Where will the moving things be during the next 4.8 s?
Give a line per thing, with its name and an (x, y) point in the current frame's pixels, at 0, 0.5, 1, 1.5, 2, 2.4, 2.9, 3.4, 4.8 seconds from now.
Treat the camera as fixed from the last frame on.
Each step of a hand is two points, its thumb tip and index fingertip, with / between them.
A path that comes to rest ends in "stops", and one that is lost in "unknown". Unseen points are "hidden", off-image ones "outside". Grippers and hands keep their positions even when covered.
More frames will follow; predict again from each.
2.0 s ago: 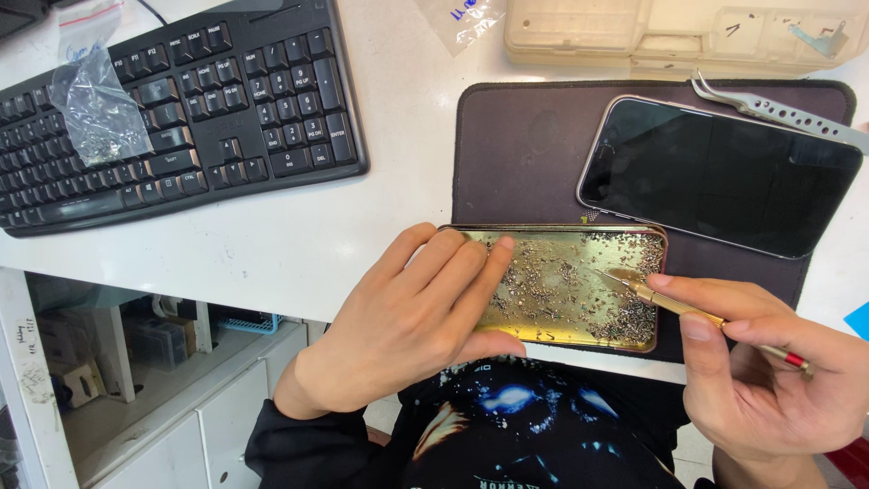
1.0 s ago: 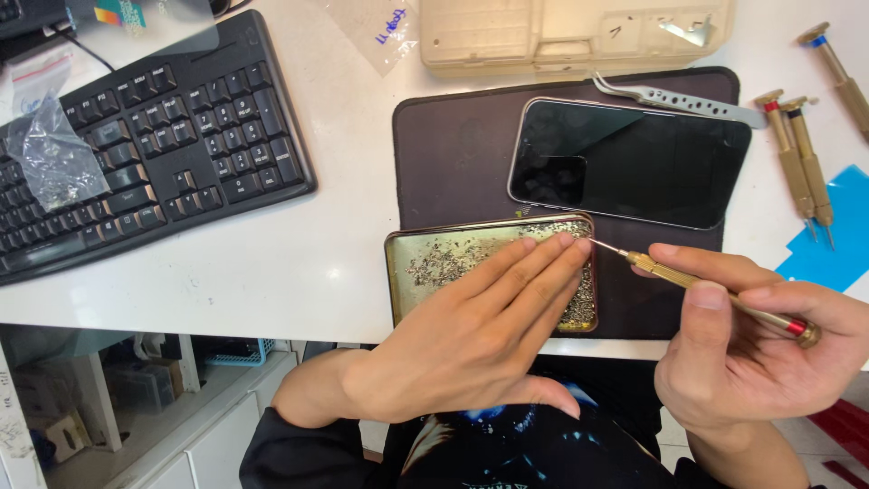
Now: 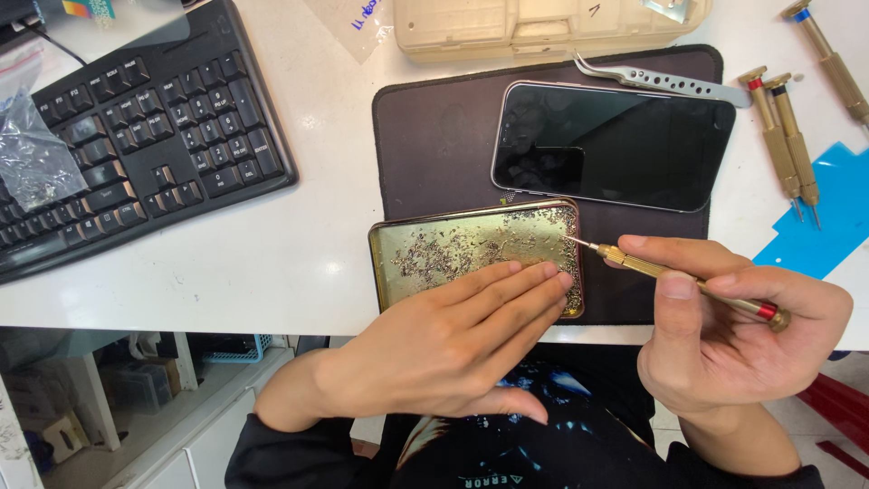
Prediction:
pile of tiny screws: (464, 254) (485, 262) (490, 258) (484, 258) (482, 258) (478, 257) (473, 258) (478, 255) (462, 255)
left hand: (543, 421)/(552, 291) (484, 400)/(460, 281) (493, 404)/(472, 281) (511, 423)/(514, 306) (531, 429)/(548, 294) (522, 430)/(521, 288) (528, 428)/(547, 280) (542, 427)/(539, 275) (541, 419)/(536, 281)
right hand: (674, 266)/(729, 273) (668, 273)/(723, 273) (673, 265)/(729, 271) (673, 263)/(730, 269) (676, 265)/(732, 270) (698, 266)/(748, 274) (689, 267)/(744, 274) (694, 265)/(749, 276) (696, 271)/(747, 280)

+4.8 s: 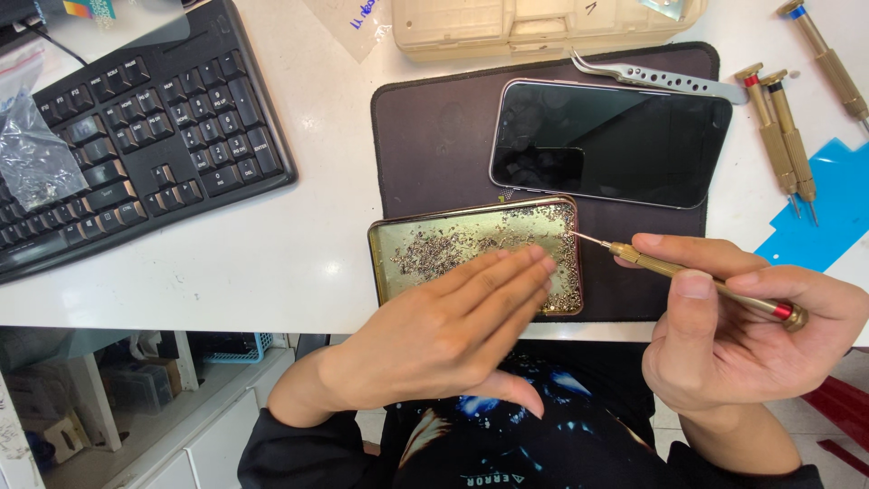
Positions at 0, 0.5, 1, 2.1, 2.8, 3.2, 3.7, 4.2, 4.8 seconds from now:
pile of tiny screws: (462, 250) (499, 257) (466, 244) (439, 256) (472, 265) (501, 267) (500, 267) (474, 266) (453, 264)
left hand: (540, 415)/(537, 276) (503, 389)/(487, 256) (506, 385)/(503, 271) (559, 369)/(548, 247) (528, 361)/(507, 253) (517, 351)/(492, 253) (506, 358)/(486, 263) (524, 369)/(509, 260) (560, 387)/(558, 277)
right hand: (697, 266)/(747, 275) (689, 266)/(747, 277) (689, 264)/(744, 275) (686, 267)/(740, 273) stops

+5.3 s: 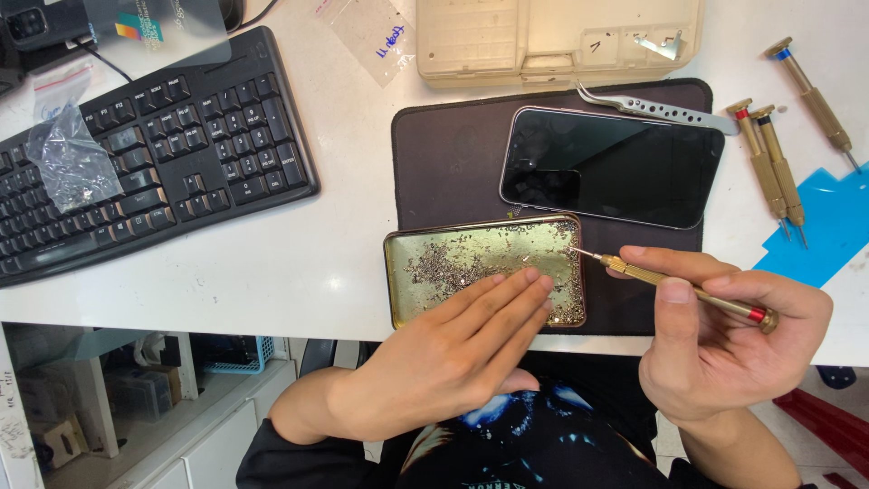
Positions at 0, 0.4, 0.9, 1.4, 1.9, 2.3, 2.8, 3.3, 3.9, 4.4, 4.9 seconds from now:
gold precision screwdriver with red band: (676, 285) (674, 284) (675, 283) (681, 283) (680, 285) (678, 284) (684, 285) (679, 283) (646, 276) (648, 274) (655, 285)
pile of tiny screws: (463, 264) (473, 258) (454, 260) (461, 259) (446, 261) (442, 264) (435, 267) (531, 281) (542, 287) (508, 270) (508, 270)
left hand: (538, 393)/(540, 297) (498, 376)/(496, 289) (560, 368)/(568, 263) (558, 372)/(558, 279) (570, 366)/(557, 250) (570, 357)/(560, 248) (565, 360)/(560, 237) (546, 360)/(554, 238) (536, 364)/(539, 245) (546, 295)/(537, 246) (548, 273)/(540, 257)
right hand: (675, 274)/(724, 281) (676, 273)/(724, 283) (676, 273)/(725, 281) (683, 271)/(728, 282) (681, 273)/(727, 284) (682, 272)/(727, 283) (690, 269)/(735, 284) (685, 271)/(729, 283) (637, 263)/(680, 261) (647, 268)/(689, 259) (656, 274)/(697, 275)

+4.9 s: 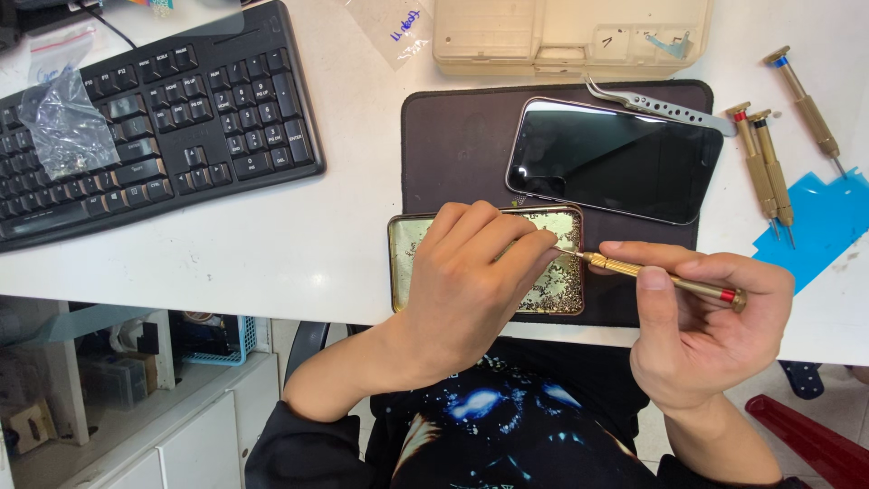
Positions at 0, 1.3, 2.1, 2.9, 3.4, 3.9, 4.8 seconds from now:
gold precision screwdriver with red band: (654, 274) (636, 294) (644, 323) (631, 310) (627, 298) (623, 294) (632, 285)
left hand: (550, 260)/(544, 243) (537, 287)/(520, 271) (541, 286)/(513, 291) (542, 290)/(508, 297) (543, 287)/(510, 294) (540, 285)/(507, 293) (538, 291)/(518, 279)
right hand: (656, 263)/(695, 266) (642, 286)/(684, 280) (621, 334)/(713, 292) (618, 320)/(699, 278) (607, 298)/(697, 264) (608, 297)/(693, 255) (623, 285)/(699, 244)

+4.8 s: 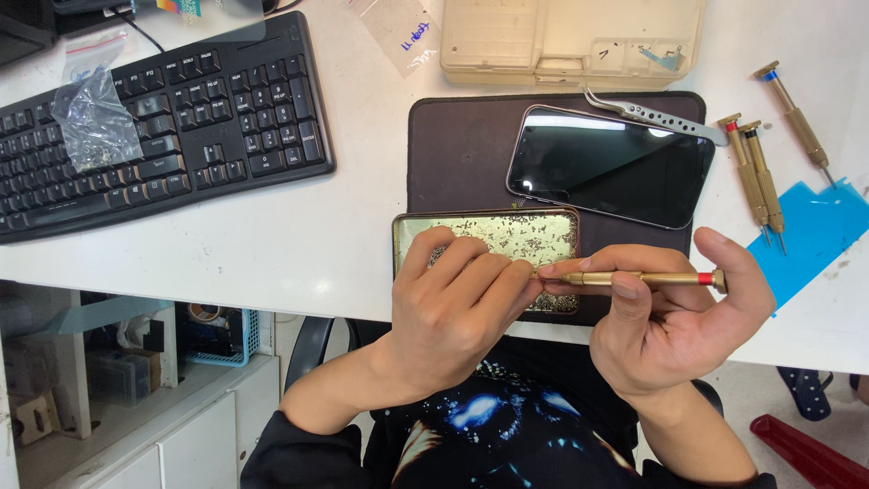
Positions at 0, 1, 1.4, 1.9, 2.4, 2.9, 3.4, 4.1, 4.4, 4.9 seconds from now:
gold precision screwdriver with red band: (630, 278) outside outside outside outside (846, 174) (810, 176) (801, 165) (777, 180) (733, 162)
smartphone with black screen: (610, 167) (619, 153) (633, 170) (584, 180) (561, 198) (562, 197) (560, 196) (560, 194) (560, 194) (569, 192)
left hand: (539, 286)/(520, 274) (630, 218)/(699, 111) (708, 215)/(746, 121) (571, 174)/(581, 140) (572, 197)/(584, 172) (572, 195)/(584, 170) (569, 195)/(580, 166) (570, 193)/(582, 164) (568, 193)/(580, 164) (565, 183)/(567, 154)
right hand: (622, 278)/(695, 239) outside outside (834, 181)/outside unknown

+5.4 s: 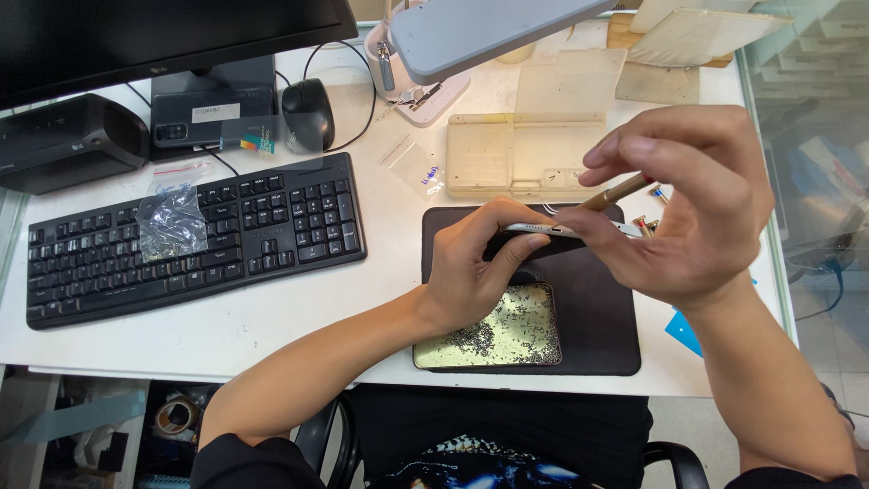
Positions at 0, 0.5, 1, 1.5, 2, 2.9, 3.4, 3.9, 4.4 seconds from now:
gold precision screwdriver with red band: (614, 194) (604, 187) (595, 186) (601, 193) (599, 188) (597, 193) (586, 185) (590, 182) (731, 248)
smartphone with black screen: (540, 240) (537, 238) (537, 234) (537, 238) (536, 236) (536, 237) (531, 231) (533, 236) (553, 226)
left hand: (541, 237)/(540, 219) (537, 230)/(534, 214) (531, 226)/(531, 212) (536, 233)/(536, 218) (535, 230)/(534, 214) (532, 232)/(531, 216) (523, 225)/(522, 212) (525, 231)/(523, 218) (574, 220)/(578, 200)
right hand: (563, 208)/(635, 145) (551, 204)/(619, 130) (573, 195)/(610, 130) (555, 213)/(606, 141) (558, 209)/(604, 137) (564, 203)/(607, 133) (541, 201)/(579, 140) (544, 211)/(583, 141) (710, 240)/(713, 233)

